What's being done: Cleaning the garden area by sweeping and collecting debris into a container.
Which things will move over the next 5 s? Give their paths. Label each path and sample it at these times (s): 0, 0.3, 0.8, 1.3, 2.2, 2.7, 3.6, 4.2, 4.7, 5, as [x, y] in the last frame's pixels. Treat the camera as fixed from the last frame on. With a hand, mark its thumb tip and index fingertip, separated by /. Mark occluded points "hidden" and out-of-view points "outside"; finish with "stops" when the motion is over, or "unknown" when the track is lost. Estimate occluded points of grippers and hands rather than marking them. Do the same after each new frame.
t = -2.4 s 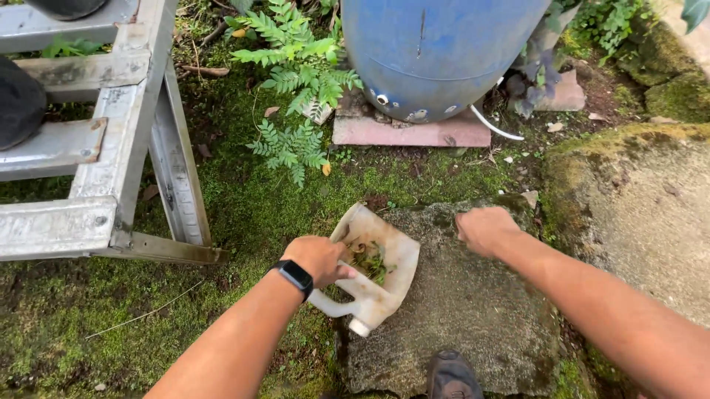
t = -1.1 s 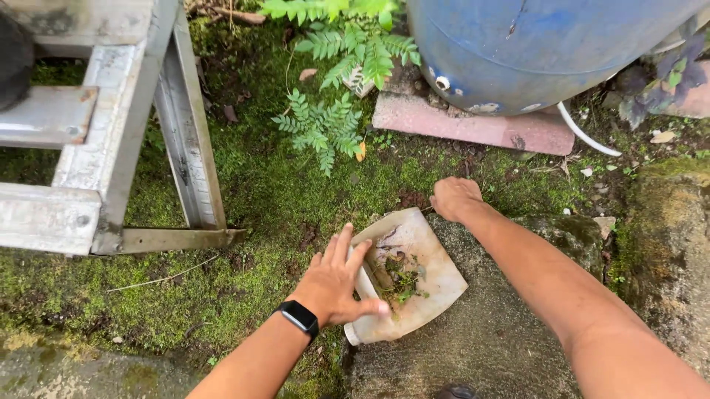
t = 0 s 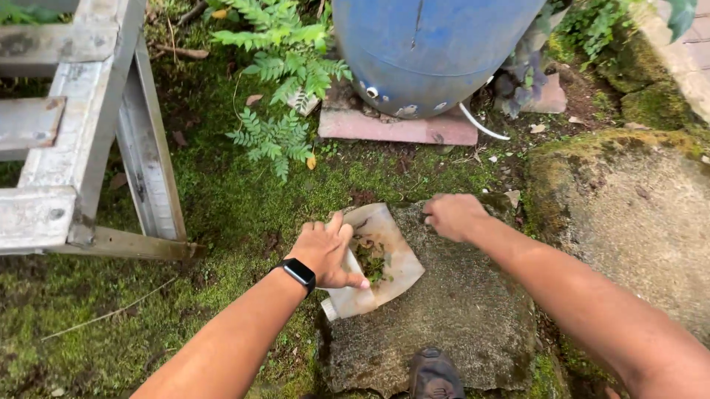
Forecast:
white cut plastic jug scoop: [372, 262] [380, 241] [383, 228] [381, 235] [377, 235] [379, 222] [374, 227] [377, 228] [375, 220] [373, 222]
left hand: [366, 291]/[338, 235] [375, 269]/[341, 224] [381, 252]/[349, 216] [383, 257]/[350, 217] [380, 255]/[365, 214] [388, 247]/[375, 207] [386, 249]/[375, 206] [386, 251]/[373, 209] [386, 246]/[377, 205] [385, 247]/[377, 204]
right hand: [428, 222]/[430, 217] [432, 192]/[432, 191] [404, 175]/[404, 165] [427, 172]/[422, 169] [459, 197]/[460, 193] [427, 176]/[425, 172] [406, 228]/[396, 229] [446, 171]/[445, 172] [424, 164]/[427, 164] [417, 165]/[417, 170]

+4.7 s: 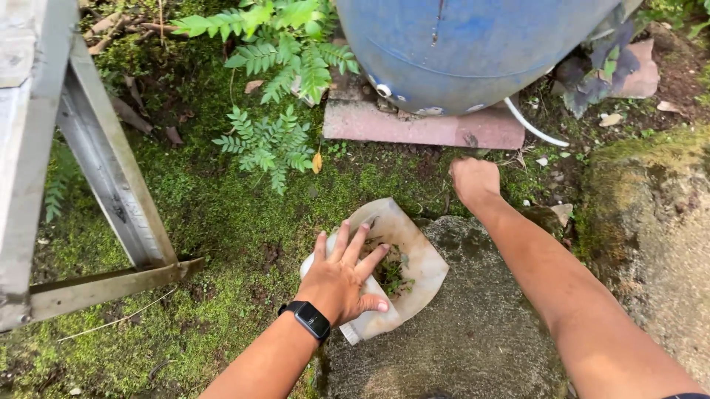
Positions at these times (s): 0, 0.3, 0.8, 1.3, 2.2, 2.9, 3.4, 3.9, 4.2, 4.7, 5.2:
white cut plastic jug scoop: [382, 269] [378, 273] [382, 285] [387, 275] [384, 261] [386, 244] [365, 309] [397, 293] [439, 277] [432, 274] [372, 240]
left hand: [392, 310]/[386, 246] [390, 312]/[385, 246] [389, 322]/[381, 250] [389, 309]/[368, 246] [394, 297]/[378, 237] [352, 279]/[355, 265] [347, 324]/[346, 308] [265, 288]/[259, 277] [336, 237]/[327, 229] [324, 229]/[317, 221] [269, 195]/[261, 188]
right hand: [455, 174]/[459, 174] [445, 183]/[444, 187] [448, 251]/[448, 240] [507, 203]/[506, 195] [444, 187]/[447, 186] [377, 309]/[384, 289] [428, 293]/[412, 280] [447, 313]/[427, 286] [489, 318]/[482, 278] [468, 329]/[483, 277] [391, 274]/[404, 235]

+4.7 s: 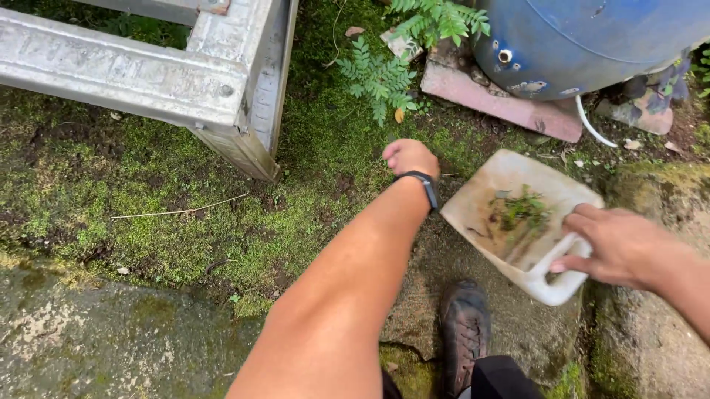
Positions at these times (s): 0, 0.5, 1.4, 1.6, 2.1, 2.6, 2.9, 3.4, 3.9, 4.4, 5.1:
white cut plastic jug scoop: [524, 225] [465, 192] [464, 194] [468, 198] [467, 196] [468, 193] [469, 193] [467, 199] stops
left hand: [410, 180]/[402, 172] [357, 141]/[350, 132] [392, 141]/[392, 142] [458, 177]/[449, 175] [391, 162]/[387, 156] [399, 166]/[390, 165] [394, 161]/[392, 160] [474, 183]/[478, 175] [360, 139]/[354, 135] [355, 137]/[341, 134] [451, 163]/[443, 169]
right hand: [557, 267]/[568, 234] [483, 221]/[493, 195] [485, 222]/[488, 198] [484, 226]/[489, 202] [487, 227]/[491, 203] [493, 222]/[491, 197] [493, 223]/[491, 199] [486, 226]/[489, 203] stops

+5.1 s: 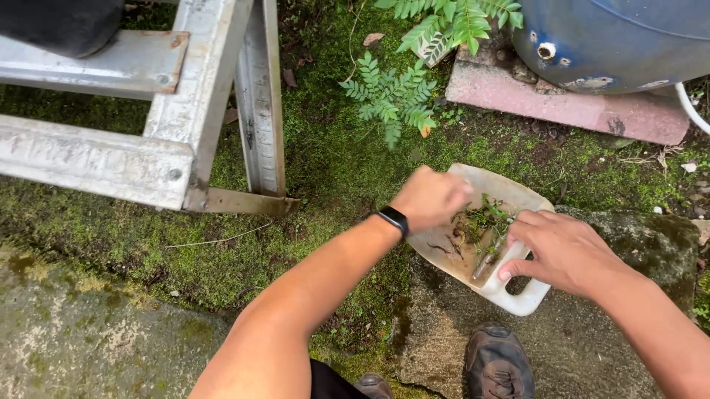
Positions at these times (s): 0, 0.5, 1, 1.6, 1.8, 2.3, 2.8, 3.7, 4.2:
white cut plastic jug scoop: [484, 236] [481, 239] [484, 225] [483, 230] [483, 227] [482, 194] [459, 193] [449, 194] [450, 198]
left hand: [469, 189]/[463, 193] [400, 177]/[390, 172] [388, 151]/[384, 146] [462, 201]/[478, 195] [451, 204]/[468, 181] [410, 170]/[411, 152] [350, 177]/[337, 176] [384, 123]/[374, 117] [382, 129]/[380, 130]
right hand: [506, 275]/[514, 243] [505, 280]/[514, 245] [508, 271]/[515, 233] [508, 269]/[517, 234] [504, 270]/[513, 231] [494, 254]/[522, 229] [470, 238]/[498, 210] [471, 234]/[483, 203] [469, 235]/[481, 202]

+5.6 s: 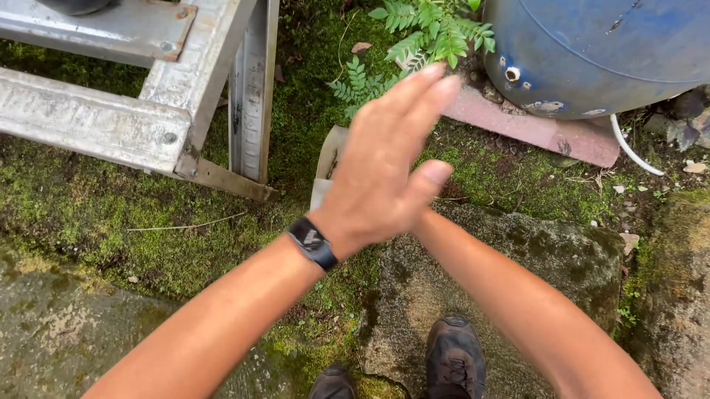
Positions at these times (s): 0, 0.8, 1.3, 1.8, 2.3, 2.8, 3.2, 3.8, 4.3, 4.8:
white cut plastic jug scoop: [331, 166] [375, 179] [379, 174] [374, 174] [373, 174] [369, 173] [362, 170] [342, 187] [347, 186] [317, 146]
left hand: [445, 164]/[438, 88] [376, 195]/[372, 165] [381, 192]/[381, 177] [379, 192]/[380, 178] [381, 192]/[381, 177] [361, 199]/[361, 198] [352, 200]/[356, 189] [345, 209]/[343, 195] [343, 199]/[344, 204] [322, 168]/[312, 152]
right hand: [383, 167]/[358, 129] [459, 164]/[459, 160] [436, 132]/[438, 121] [441, 137]/[439, 134] [439, 136]/[440, 140] [388, 170]/[377, 163] [381, 185]/[377, 183] [380, 211]/[365, 192] [388, 173]/[381, 152] [355, 104]/[345, 87]

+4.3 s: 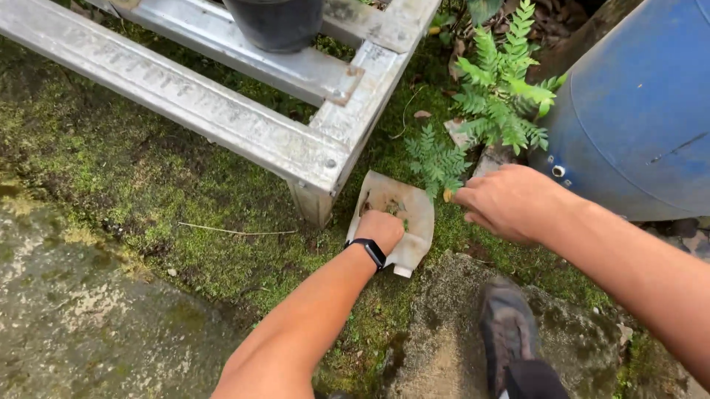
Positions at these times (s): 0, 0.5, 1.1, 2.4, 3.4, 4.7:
white cut plastic jug scoop: [394, 222] [382, 181] [387, 184] [394, 160] [394, 157] [391, 175]
left hand: [389, 232]/[387, 237] [383, 201]/[376, 185] [387, 204]/[376, 190] [426, 171]/[385, 171] [426, 164]/[383, 163] [423, 172]/[382, 177]
right hand: [469, 222]/[461, 203] [425, 156]/[419, 139] [380, 137]/[377, 132] [401, 121]/[400, 119] [400, 101]/[399, 92] [384, 138]/[382, 134]

